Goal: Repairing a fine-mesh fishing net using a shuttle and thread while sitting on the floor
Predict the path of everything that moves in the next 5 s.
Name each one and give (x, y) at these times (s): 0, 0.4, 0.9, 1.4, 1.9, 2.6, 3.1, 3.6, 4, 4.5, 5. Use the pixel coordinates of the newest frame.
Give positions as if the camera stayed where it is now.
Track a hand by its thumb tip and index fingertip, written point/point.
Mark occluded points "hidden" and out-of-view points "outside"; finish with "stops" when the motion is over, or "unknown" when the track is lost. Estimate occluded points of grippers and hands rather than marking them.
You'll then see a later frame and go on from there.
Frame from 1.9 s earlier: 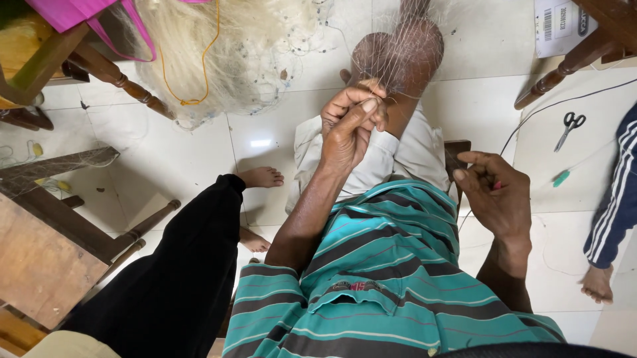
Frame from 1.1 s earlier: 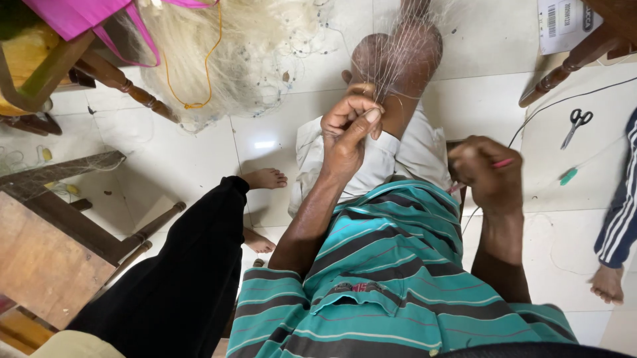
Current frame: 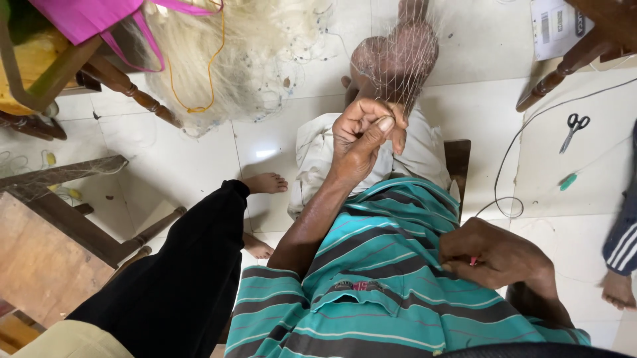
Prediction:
pink netting shuttle: (474, 261) (421, 250) (419, 246) (416, 245) (427, 242) (449, 242) (436, 244) (377, 241) (357, 238) (445, 216) (539, 75)
left hand: (388, 126)/(386, 121) (396, 124)/(391, 125) (397, 120)/(390, 120) (406, 122)/(396, 115) (402, 116)/(391, 107) (401, 115)/(400, 95) (390, 119)/(390, 110) (392, 130)/(393, 119) (396, 141)/(393, 130) (374, 127)/(375, 120) (380, 129)/(381, 118)
right hand: (448, 271)/(459, 272) (413, 251)/(421, 259) (409, 248)/(416, 256) (403, 247)/(410, 254) (412, 241)/(413, 253) (420, 259)/(430, 266) (410, 270)/(413, 269) (355, 272)/(361, 267) (334, 268)/(345, 265) (410, 201)/(407, 195) (522, 46)/(509, 27)

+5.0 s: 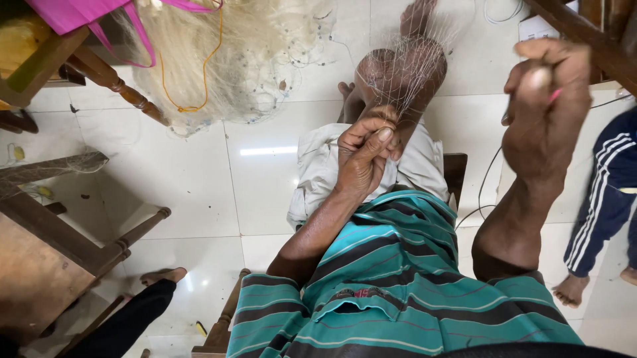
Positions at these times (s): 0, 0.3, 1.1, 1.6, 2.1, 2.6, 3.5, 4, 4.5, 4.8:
pink netting shuttle: (553, 96) (552, 144) (462, 174) (445, 183) (441, 178) (440, 164) (430, 173) (427, 138) stops
fine-mesh fishing net: (406, 72) (404, 69) (403, 70) (403, 71) (404, 73) (417, 65) (427, 69) (420, 62) stops
left hand: (387, 137)/(389, 127) (390, 138)/(391, 130) (385, 134)/(391, 128) (388, 132)/(393, 125) (386, 122)/(387, 117) (391, 122)/(395, 104) (407, 132)/(409, 126) (409, 130)/(409, 127) (409, 137)/(410, 134) (408, 139)/(409, 135)
right hand: (540, 67)/(526, 47) (477, 124)/(501, 117) (417, 161)/(418, 166) (407, 170)/(407, 173) (408, 162)/(408, 169) (409, 147)/(413, 155) (403, 158)/(407, 163) (424, 122)/(414, 107) (431, 122)/(404, 109) (425, 120)/(419, 115)

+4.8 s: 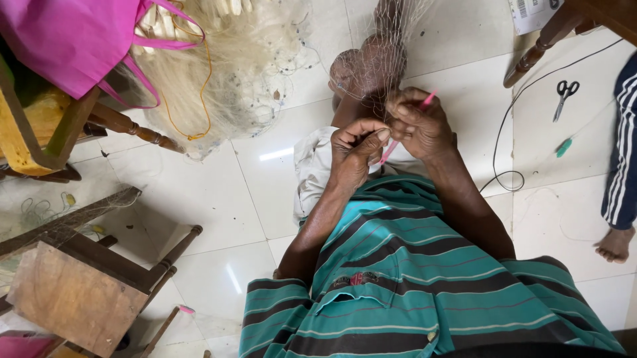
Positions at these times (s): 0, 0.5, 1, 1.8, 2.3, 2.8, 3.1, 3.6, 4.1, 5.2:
pink netting shuttle: (407, 129) (418, 137) (422, 140) (421, 139) (418, 136) (417, 137) (418, 139) (418, 136) (416, 136) (427, 126)
left hand: (386, 131)/(386, 127) (388, 127)/(387, 125) (380, 123)/(384, 117) (387, 115)/(393, 111) (383, 119)/(384, 117) (383, 117)/(394, 107) (386, 113)/(400, 101) (389, 114)/(394, 108) (387, 118)/(389, 112) (376, 115)/(379, 111)
right hand: (400, 109)/(394, 105) (404, 120)/(407, 122) (409, 122)/(415, 127) (408, 121)/(415, 125) (403, 121)/(410, 125) (405, 123)/(410, 126) (405, 124)/(409, 125) (407, 123)/(412, 124) (405, 120)/(410, 121) (434, 122)/(411, 116)

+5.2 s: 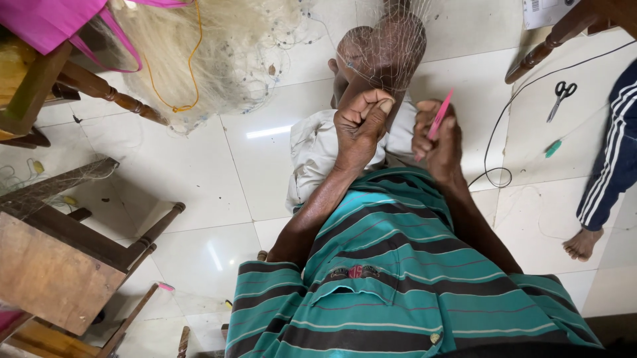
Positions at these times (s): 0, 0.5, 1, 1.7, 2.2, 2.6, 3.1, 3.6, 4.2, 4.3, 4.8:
pink netting shuttle: (438, 119) (455, 115) (446, 109) (436, 110) (405, 116) (364, 203) (473, 116) (456, 114) (442, 177) (427, 185) (448, 210)
left hand: (389, 103)/(392, 100) (389, 109)/(394, 106) (392, 114)/(397, 110) (398, 121)/(402, 114) (404, 123)/(412, 113) (402, 114)/(407, 112) (393, 110)/(398, 108) (393, 113)/(396, 110) (398, 106)/(403, 103) (402, 108)/(407, 106) (397, 100)/(401, 100)
right hand: (447, 116)/(421, 107) (449, 119)/(448, 106) (443, 114)/(439, 108) (430, 113)/(433, 108) (400, 113)/(400, 107) (361, 173)/(361, 184) (445, 117)/(437, 119) (418, 127)/(417, 131) (424, 186)/(412, 184) (410, 200)/(397, 196) (452, 224)/(445, 219)

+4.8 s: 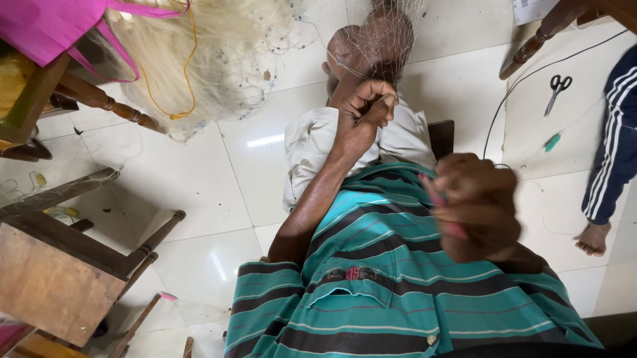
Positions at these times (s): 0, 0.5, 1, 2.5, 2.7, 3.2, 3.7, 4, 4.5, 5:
pink netting shuttle: (440, 205) (504, 188) (459, 230) (466, 208) (469, 206) (482, 186) (482, 186) (483, 184) stops
fine-mesh fishing net: (380, 44) (384, 43) (387, 41) (415, 20) (415, 20) (401, 19) (402, 17) (404, 13) (404, 12) (397, 16)
left hand: (389, 99)/(393, 98) (391, 98)/(395, 97) (399, 96)/(403, 95) (429, 71)/(430, 72) (424, 73)/(426, 71) (411, 82)/(413, 74) (407, 78)/(408, 74) (405, 77)/(407, 69) (401, 72)/(406, 67) (391, 65)/(393, 63)
right hand: (444, 219)/(436, 215) (475, 185)/(478, 165) (432, 246)/(432, 241) (439, 205)/(436, 203) (445, 202)/(440, 199) (470, 172)/(467, 183) (463, 169)/(472, 187) (461, 170)/(470, 187) (468, 166)/(475, 184) (470, 169)/(479, 186)

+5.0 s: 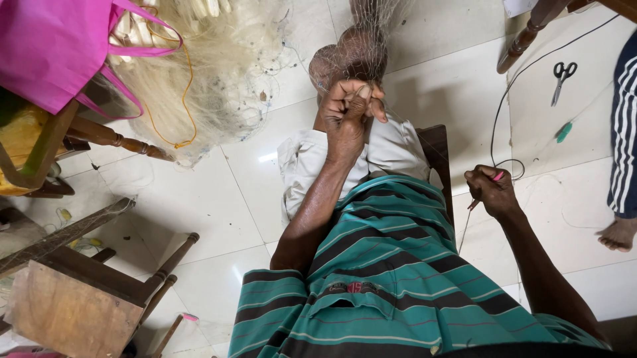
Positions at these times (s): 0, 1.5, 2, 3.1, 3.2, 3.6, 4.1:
pink netting shuttle: (487, 189) (409, 133) (407, 138) hidden hidden hidden hidden
fine-mesh fishing net: (364, 44) (344, 50) (334, 45) (336, 57) (336, 60) (332, 58) (326, 63)
left hand: (365, 89)/(367, 87) (327, 102)/(329, 100) (322, 109)/(323, 108) (330, 122)/(335, 120) (330, 121)/(333, 119) stops
right hand: (468, 173)/(478, 190) (396, 131)/(406, 134) (416, 145)/(414, 141) (393, 85)/(390, 87) (397, 90)/(396, 93) (377, 103)/(380, 106) (363, 90)/(349, 111)

